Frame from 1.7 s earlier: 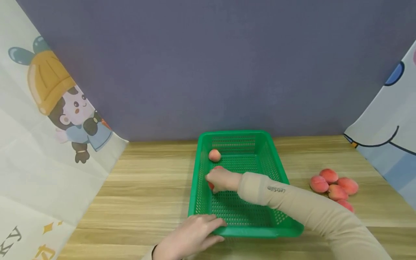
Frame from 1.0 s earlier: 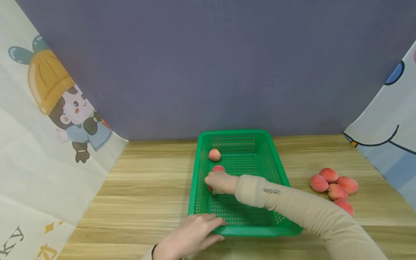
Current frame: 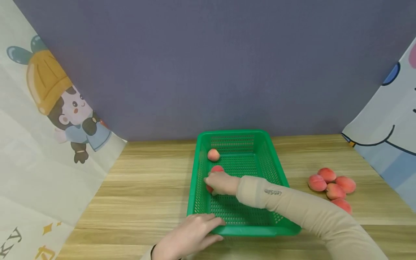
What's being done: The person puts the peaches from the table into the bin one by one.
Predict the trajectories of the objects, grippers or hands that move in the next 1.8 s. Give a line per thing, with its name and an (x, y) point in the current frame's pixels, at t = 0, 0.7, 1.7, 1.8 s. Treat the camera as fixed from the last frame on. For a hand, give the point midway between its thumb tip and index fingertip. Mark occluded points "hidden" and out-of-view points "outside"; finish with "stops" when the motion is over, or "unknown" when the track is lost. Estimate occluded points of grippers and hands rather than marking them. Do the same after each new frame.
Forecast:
left hand: (226, 237) (226, 236) (232, 225) unknown
right hand: (212, 192) (211, 184) (224, 162) unknown

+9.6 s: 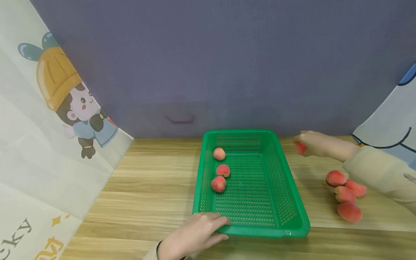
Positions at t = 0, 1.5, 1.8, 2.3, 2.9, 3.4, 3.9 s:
red-pink peach: (302, 147) (245, 151) (235, 157) (225, 168) (219, 181) (218, 189) (217, 194)
right hand: (302, 150) (245, 154) (236, 161) (227, 175) (220, 186) (218, 194) (218, 199)

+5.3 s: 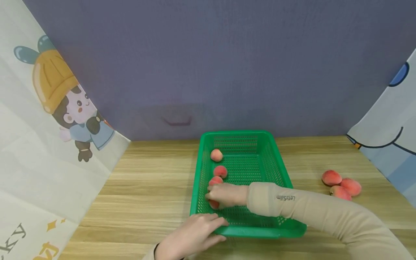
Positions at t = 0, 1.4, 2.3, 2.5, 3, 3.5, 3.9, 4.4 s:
right hand: (215, 207) (214, 204) (225, 187) (230, 183) (247, 166) (273, 152) (297, 143) (320, 151)

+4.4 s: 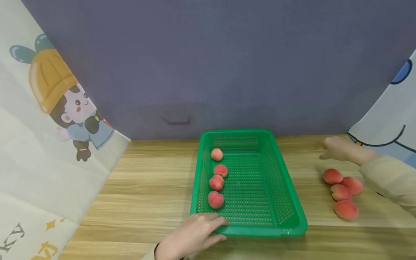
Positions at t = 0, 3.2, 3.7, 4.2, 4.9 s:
red-pink peach: (333, 176) hidden hidden (315, 147) (293, 135)

